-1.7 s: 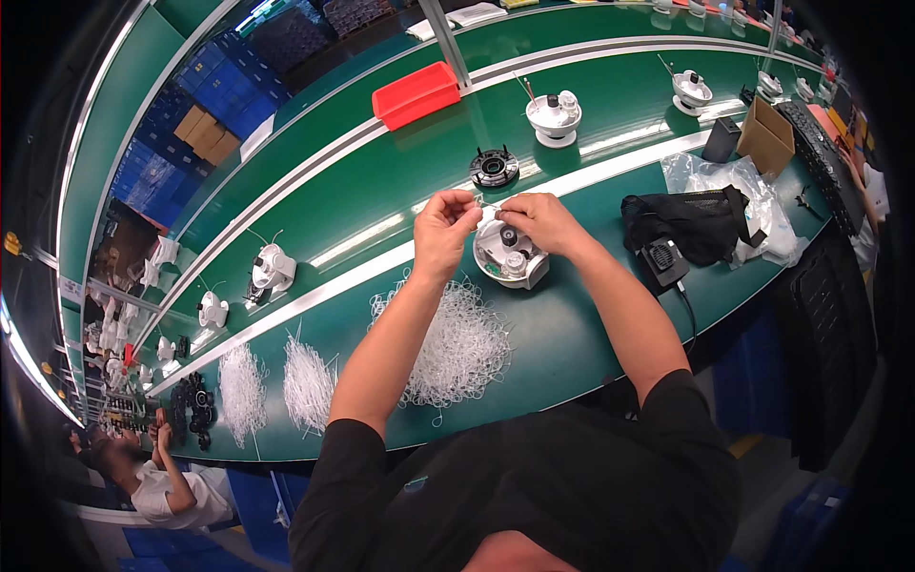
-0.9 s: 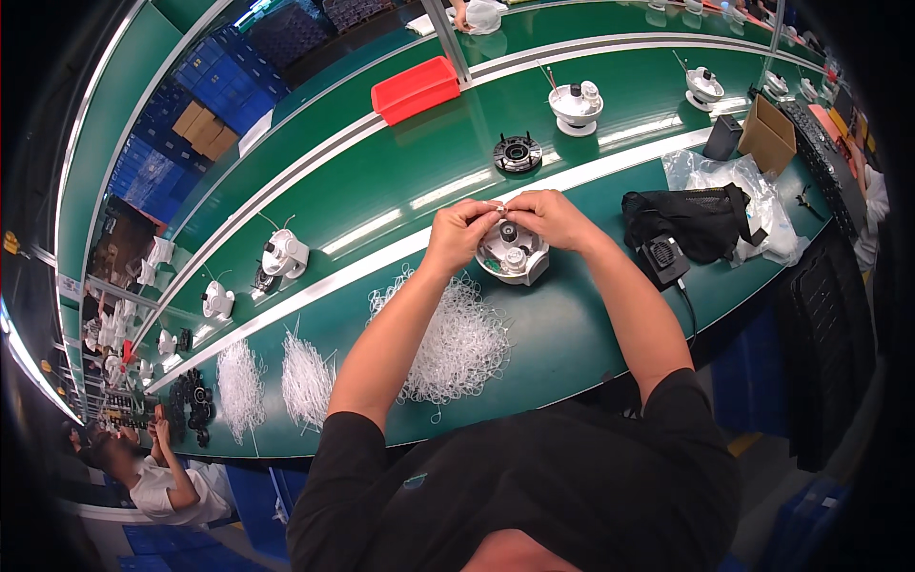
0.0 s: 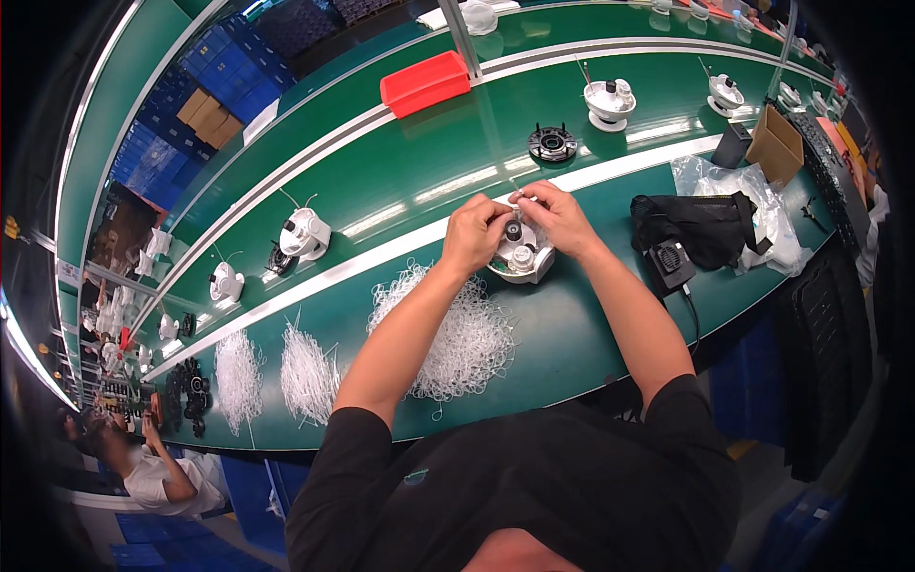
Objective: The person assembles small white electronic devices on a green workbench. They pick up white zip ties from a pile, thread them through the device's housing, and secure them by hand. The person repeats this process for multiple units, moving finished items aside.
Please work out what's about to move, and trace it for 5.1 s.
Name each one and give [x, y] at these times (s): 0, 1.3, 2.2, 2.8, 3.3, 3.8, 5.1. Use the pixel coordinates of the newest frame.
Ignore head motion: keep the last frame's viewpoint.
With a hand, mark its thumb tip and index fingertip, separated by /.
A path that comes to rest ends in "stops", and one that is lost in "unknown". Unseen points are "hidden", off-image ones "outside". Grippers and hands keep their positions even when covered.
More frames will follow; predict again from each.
white round device housing: [520, 249] [520, 241] [464, 149] stops
white round device housing: [303, 235] [303, 235] [303, 235] [303, 235] [303, 235] [398, 184] [525, 242]
thin white loop tie: hidden hidden [468, 275] [463, 245] [380, 214] hidden [476, 244]
left hand: [505, 219]/[508, 212] [491, 237]/[488, 239] [470, 268]/[471, 258] [457, 242]/[456, 240] [378, 207]/[383, 212] [373, 193]/[382, 203] [474, 224]/[474, 228]
right hand: [522, 201]/[515, 198] [570, 183]/[558, 184] [551, 199]/[549, 198] [550, 203]/[548, 202] [548, 205]/[547, 204] [546, 205]/[546, 202] [525, 197]/[517, 196]

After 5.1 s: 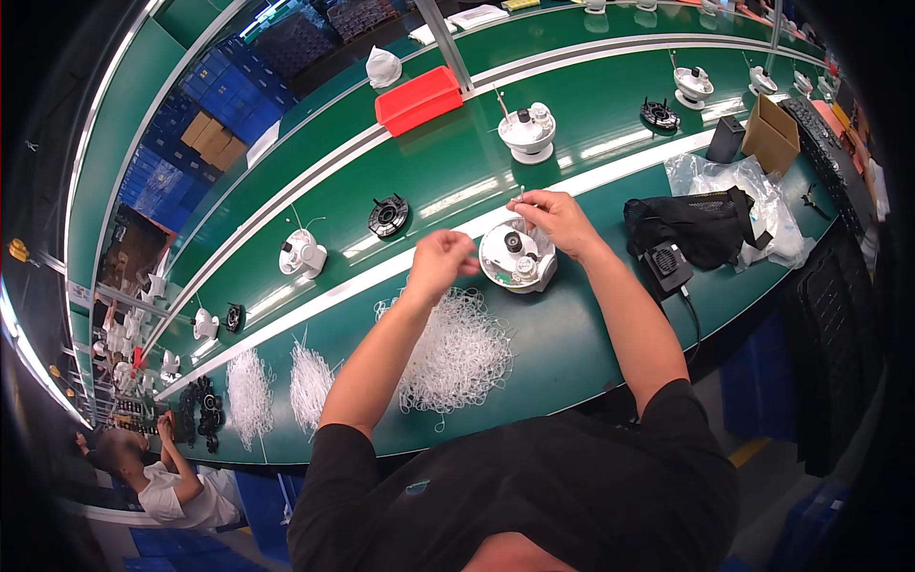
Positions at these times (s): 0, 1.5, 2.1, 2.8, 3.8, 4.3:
white round device housing: [516, 255] [514, 254] [513, 258] [517, 215] [545, 143] [545, 143]
thin white loop tie: [473, 257] [507, 221] [504, 222] hidden hidden hidden
thin white loop tie: hidden hidden hidden hidden [474, 292] [467, 268]
left hand: [469, 238]/[471, 242] [498, 235]/[497, 230] [496, 230]/[491, 228] [488, 216]/[493, 224] [469, 289]/[465, 280] [462, 275]/[460, 270]
right hand: [517, 209]/[511, 208] [523, 197]/[516, 205] [519, 235]/[516, 226] [572, 188]/[570, 194] [553, 201]/[556, 203] [550, 205]/[553, 205]

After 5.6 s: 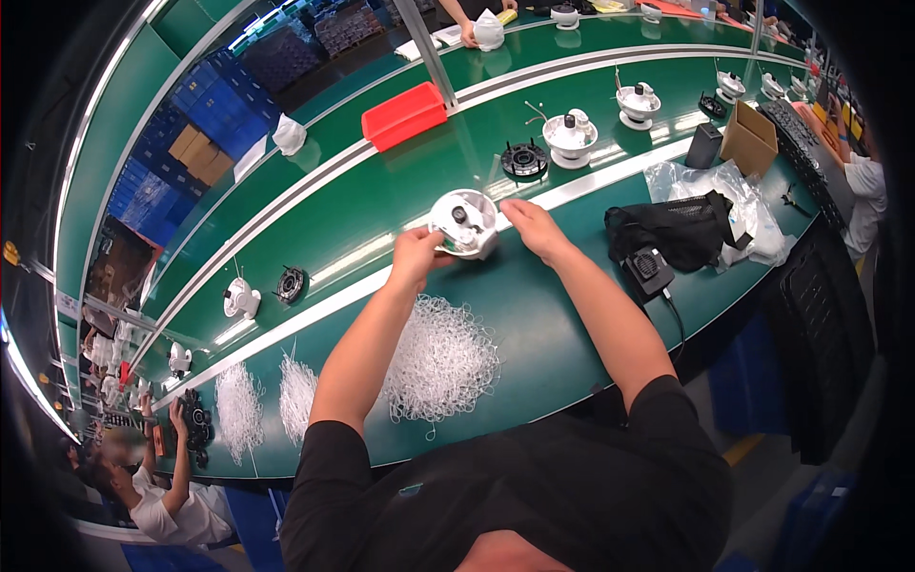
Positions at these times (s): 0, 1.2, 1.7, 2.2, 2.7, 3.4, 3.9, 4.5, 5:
white round device housing: [465, 225] [488, 260] [485, 259] [484, 261] [484, 260] [487, 257] [488, 260] [476, 206] [542, 136]
thin white loop tie: hidden [457, 265] [453, 231] [470, 222] [480, 227] [478, 228] [476, 227] hidden hidden
left hand: [443, 235]/[446, 236] [458, 263]/[455, 266] [448, 230]/[448, 223] [465, 225]/[467, 220] [475, 229]/[475, 229] [469, 240]/[475, 232] [467, 233]/[462, 232] [448, 212]/[453, 218] [472, 234]/[463, 237]
right hand: [505, 207]/[501, 208] [486, 217]/[478, 214] [483, 221]/[478, 219] [483, 225]/[477, 224] [483, 226]/[479, 224] [492, 220]/[494, 224] [496, 241]/[498, 232] [530, 205]/[531, 203] [527, 215]/[529, 208]

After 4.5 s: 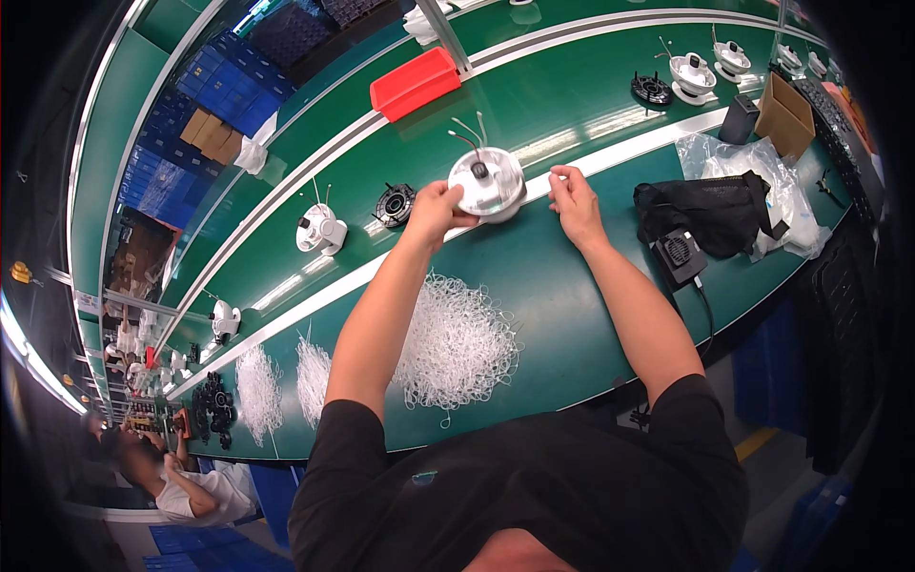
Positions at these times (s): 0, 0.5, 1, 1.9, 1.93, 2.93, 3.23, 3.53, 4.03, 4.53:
white round device housing: [488, 184] [560, 104] stops
white round device housing: [320, 229] [320, 229] [320, 229] [320, 229] [320, 229] [398, 188] [482, 221] [517, 249] stops
thin white loop tie: hidden hidden [490, 287] [496, 247] [495, 246] hidden hidden hidden [479, 205] [502, 210]
left hand: [462, 185]/[467, 191] [488, 208]/[478, 211] [487, 282]/[485, 273] [497, 254]/[495, 250] [497, 255]/[495, 252] [381, 201]/[389, 201] [454, 227]/[451, 226] [487, 249]/[481, 246] [474, 203]/[473, 198] [499, 219]/[497, 212]
right hand: [551, 177]/[552, 174] [547, 187]/[550, 179] [539, 194]/[541, 188] [499, 240]/[497, 237] [499, 241]/[497, 239] [521, 204]/[519, 189] [522, 194]/[518, 180] [524, 196]/[520, 193] [514, 211]/[511, 206] [513, 215]/[509, 212]

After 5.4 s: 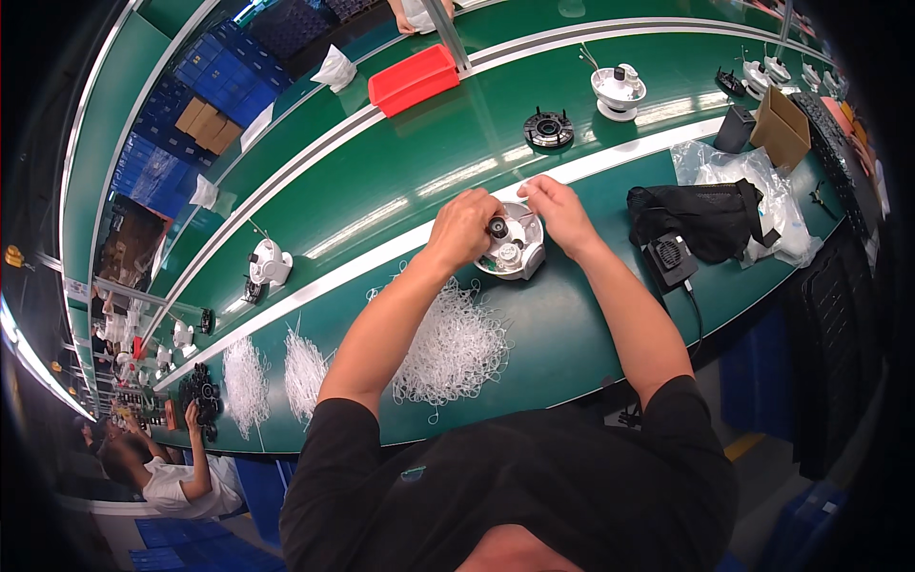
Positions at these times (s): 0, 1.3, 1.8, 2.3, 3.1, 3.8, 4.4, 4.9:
white round device housing: [510, 243] [484, 193] [452, 155] stops
white round device housing: [269, 263] [269, 263] [269, 263] [269, 263] [269, 263] [336, 216] [408, 195] [536, 249]
thin white loop tie: hidden hidden hidden [490, 281] [465, 240] hidden hidden hidden
left hand: [495, 222]/[496, 215] [457, 195]/[463, 201] [451, 179]/[447, 192] [486, 280]/[482, 270] [459, 242]/[458, 240] [316, 229]/[323, 236] [393, 209]/[399, 207] [492, 248]/[491, 252]
right hand: [520, 192]/[520, 196] [544, 181]/[540, 187] [539, 192]/[539, 194] [532, 199]/[533, 197] [532, 198]/[533, 197] [532, 198]/[533, 198] [525, 201]/[523, 188] [530, 192]/[525, 190]

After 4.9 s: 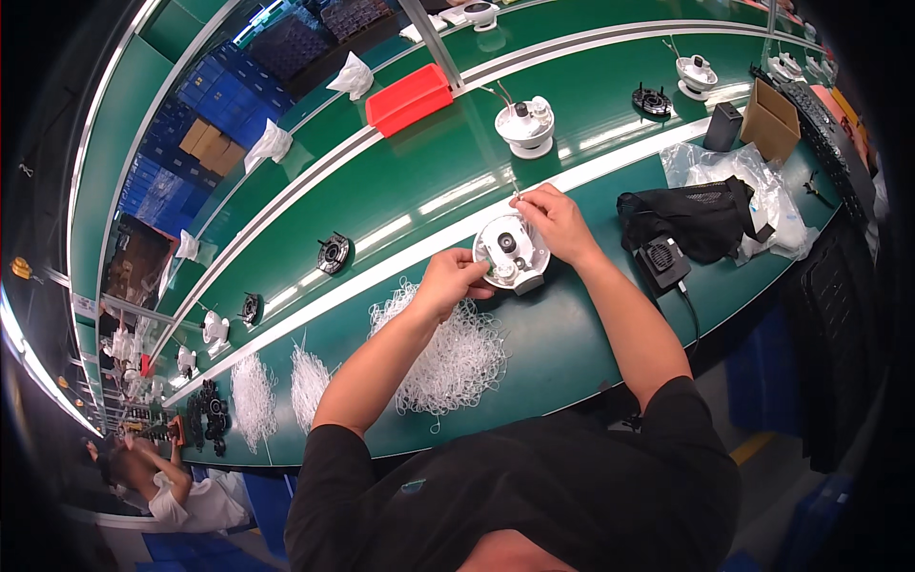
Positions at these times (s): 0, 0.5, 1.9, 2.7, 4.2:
white round device housing: [510, 253] [501, 256] [501, 256] [505, 255] [493, 157]
thin white loop tie: hidden [472, 205] [504, 217] [499, 222] hidden
left hand: [487, 260]/[488, 264] [471, 209]/[469, 202] [506, 222]/[502, 220] [492, 236]/[490, 232] [480, 168]/[486, 175]
right hand: [522, 204]/[517, 202] [509, 217]/[511, 217] [512, 219]/[506, 209] [507, 230]/[512, 225] [535, 194]/[538, 197]

